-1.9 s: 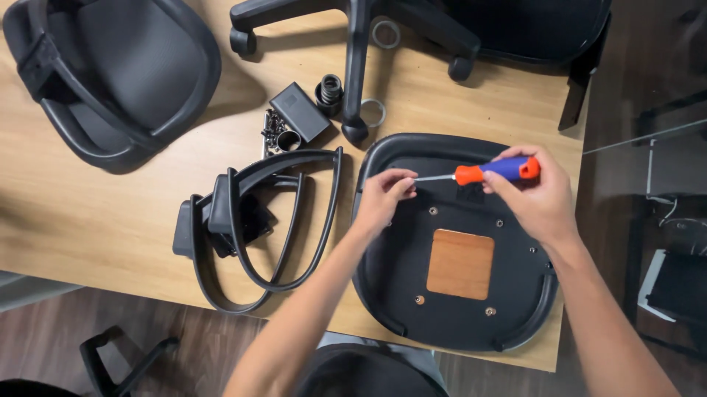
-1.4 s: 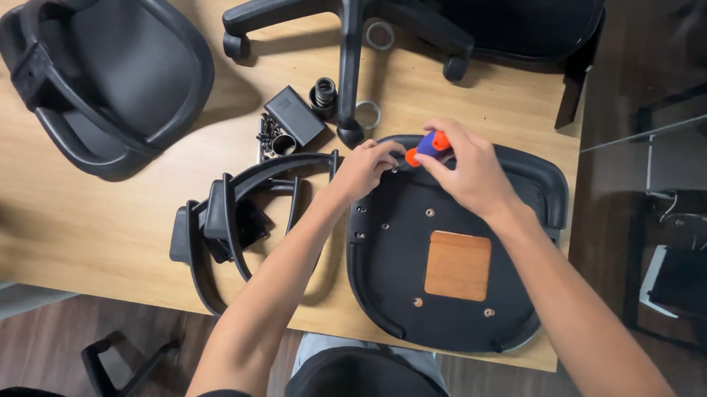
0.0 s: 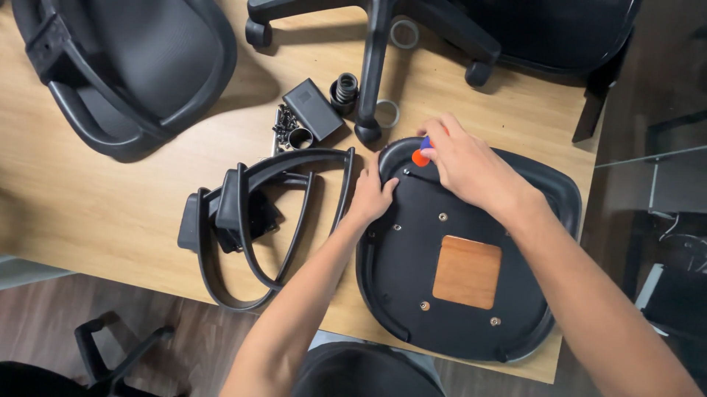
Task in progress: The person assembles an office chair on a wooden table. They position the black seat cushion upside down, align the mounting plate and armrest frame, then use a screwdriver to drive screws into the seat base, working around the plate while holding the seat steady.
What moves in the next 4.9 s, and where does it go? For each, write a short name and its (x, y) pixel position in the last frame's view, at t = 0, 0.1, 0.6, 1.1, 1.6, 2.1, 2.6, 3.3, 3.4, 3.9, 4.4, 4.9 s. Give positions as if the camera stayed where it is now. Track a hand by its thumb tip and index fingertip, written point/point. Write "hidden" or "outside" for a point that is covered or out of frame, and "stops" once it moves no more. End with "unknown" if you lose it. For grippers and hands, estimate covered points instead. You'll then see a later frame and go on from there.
orange and blue screwdriver: (422, 154) (420, 154) (418, 151) (409, 160) (406, 156) (408, 158) (410, 160) (412, 162) (411, 155) (406, 159) (409, 156) (416, 154)
left hand: (397, 182)/(377, 150) (397, 182)/(376, 151) (419, 190)/(383, 159) (416, 189)/(381, 159) stops
right hand: (425, 153)/(422, 134) (424, 154)/(420, 138) (419, 150)/(418, 134) (400, 138)/(421, 142) (403, 148)/(406, 134) (414, 158)/(416, 139) (407, 137)/(421, 135) (413, 139)/(429, 134) (415, 149)/(424, 129) (403, 137)/(422, 139) (413, 155)/(418, 144) (427, 156)/(431, 128)

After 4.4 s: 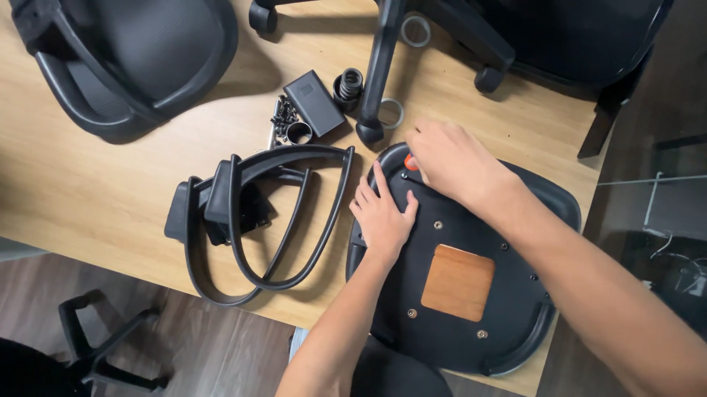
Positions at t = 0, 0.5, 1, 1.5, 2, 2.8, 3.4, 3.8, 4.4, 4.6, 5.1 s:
orange and blue screwdriver: (411, 162) (418, 161) (414, 166) (415, 162) (414, 167) (410, 168) (414, 166) (410, 168) (424, 168) (423, 171) (434, 168)
left hand: (411, 194)/(374, 163) (412, 195)/(374, 165) (412, 194)/(374, 164) (411, 194)/(373, 165) (412, 195)/(372, 165) (411, 194)/(372, 165) (411, 194)/(372, 164) (412, 194)/(373, 163) (392, 180)/(371, 165) (396, 179)/(376, 169) (404, 177)/(381, 163)
right hand: (415, 161)/(421, 151) (430, 164)/(436, 135) (414, 144)/(434, 154) (440, 159)/(431, 145) (435, 168)/(430, 144) (413, 163)/(420, 145) (417, 154)/(428, 144) (417, 166)/(422, 146) (428, 170)/(437, 144) (417, 160)/(438, 145) (439, 172)/(445, 151)

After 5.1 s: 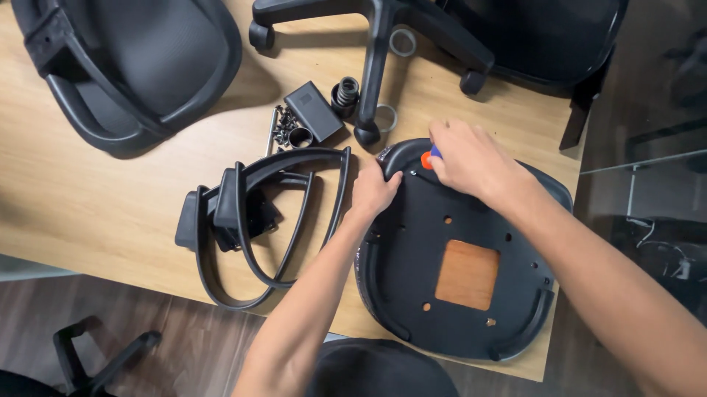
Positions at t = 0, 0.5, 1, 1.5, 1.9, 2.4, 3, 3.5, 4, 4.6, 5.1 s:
orange and blue screwdriver: (430, 158) (495, 181) (492, 210) (472, 201) (458, 197) (460, 186) (447, 182) (444, 177) (442, 176) (447, 175) (453, 180)
black plastic seat shell: (465, 250) (483, 278) (487, 280) (483, 274) (481, 274) (476, 268) (470, 260) stops
small silver screw: (413, 173) (442, 208) (443, 216) (432, 207) (429, 206) (426, 197) (415, 189) stops
left hand: (400, 175)/(377, 163) (433, 222)/(422, 201) (435, 228)/(424, 211) (420, 217)/(414, 195) (419, 216)/(414, 194) (414, 206)/(411, 184) (401, 196)/(390, 173) (400, 195)/(387, 173) (399, 195)/(393, 176) (400, 196)/(382, 175) (400, 198)/(400, 181)
right hand: (435, 161)/(439, 141) (499, 183)/(507, 162) (492, 218)/(505, 201) (464, 201)/(484, 177) (454, 204)/(461, 178) (457, 192)/(468, 169) (457, 179)/(464, 169) (451, 176)/(455, 163) (457, 178)/(447, 164) (433, 181)/(446, 161) (468, 190)/(459, 168)

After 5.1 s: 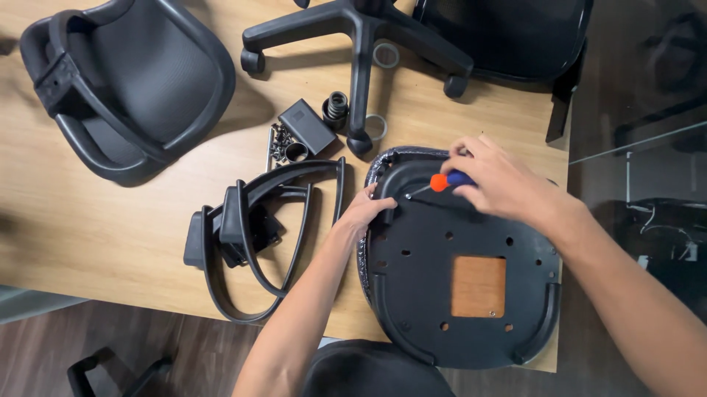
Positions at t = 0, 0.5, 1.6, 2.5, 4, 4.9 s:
orange and blue screwdriver: (443, 182) (436, 176) (448, 190) (418, 229) (503, 197) (563, 219)
small silver screw: (408, 196) (410, 197) (409, 199) (465, 215) stops
left hand: (397, 204)/(396, 188) (396, 205)/(396, 187) (396, 206)/(395, 192) (396, 200)/(377, 173) (385, 177)/(372, 154) (386, 180)/(378, 156)
right hand: (458, 190)/(448, 170) (430, 180)/(431, 144) (452, 196)/(465, 181) (403, 238)/(411, 225) (489, 198)/(487, 199) (537, 222)/(551, 233)

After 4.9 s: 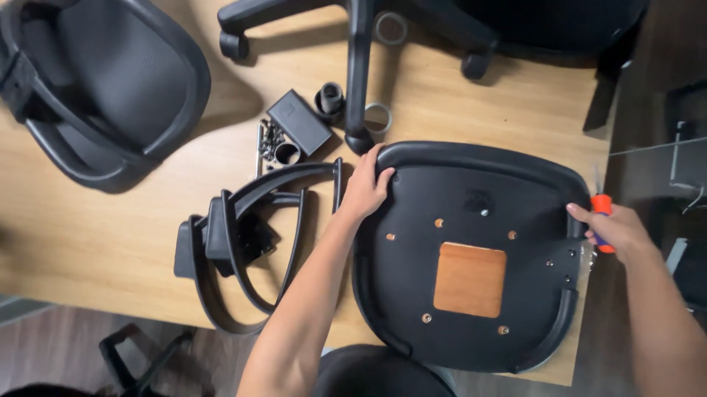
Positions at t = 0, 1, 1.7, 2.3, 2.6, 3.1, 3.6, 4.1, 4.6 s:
orange and blue screwdriver: (601, 207) (607, 210) (600, 206) (604, 207) (605, 208) (608, 211) (607, 210) (634, 257) (612, 207)
black plastic seat shell: (470, 255) (476, 254) (474, 250) (474, 249) (476, 253) (478, 257) (483, 267) (499, 284) (479, 256)
left hand: (391, 172)/(382, 144) (391, 178)/(378, 150) (389, 179)/(376, 151) (386, 180)/(373, 150) (382, 190)/(367, 163) (379, 189)/(366, 164) (382, 205)/(364, 178) (398, 238)/(378, 204) (381, 193)/(364, 164)
right hand: (569, 210)/(585, 222) (574, 211)/(592, 229) (569, 211)/(587, 224) (572, 213)/(593, 222) (574, 214)/(595, 226) (581, 212)/(604, 243) (581, 213)/(601, 236) (598, 231)/(617, 254) (581, 211)/(602, 235)

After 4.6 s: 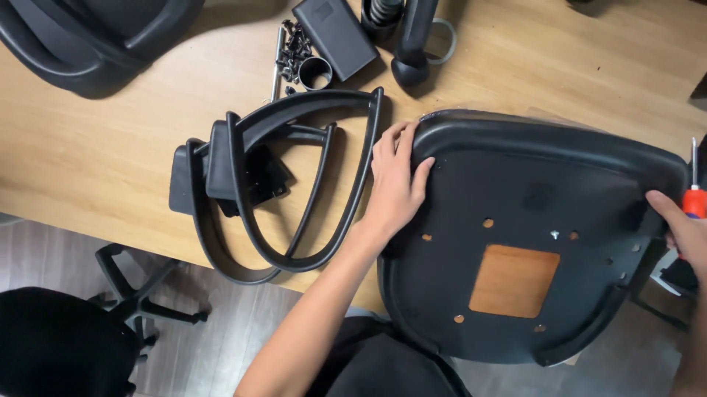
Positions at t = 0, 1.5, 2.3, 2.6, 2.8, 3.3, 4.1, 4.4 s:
right hand: (652, 200)/(666, 230) (647, 198)/(656, 214) (647, 195)/(665, 218) (645, 195)/(657, 216) (646, 196)/(656, 217) (647, 197)/(657, 222) (655, 195)/(656, 222) (652, 193)/(664, 228)

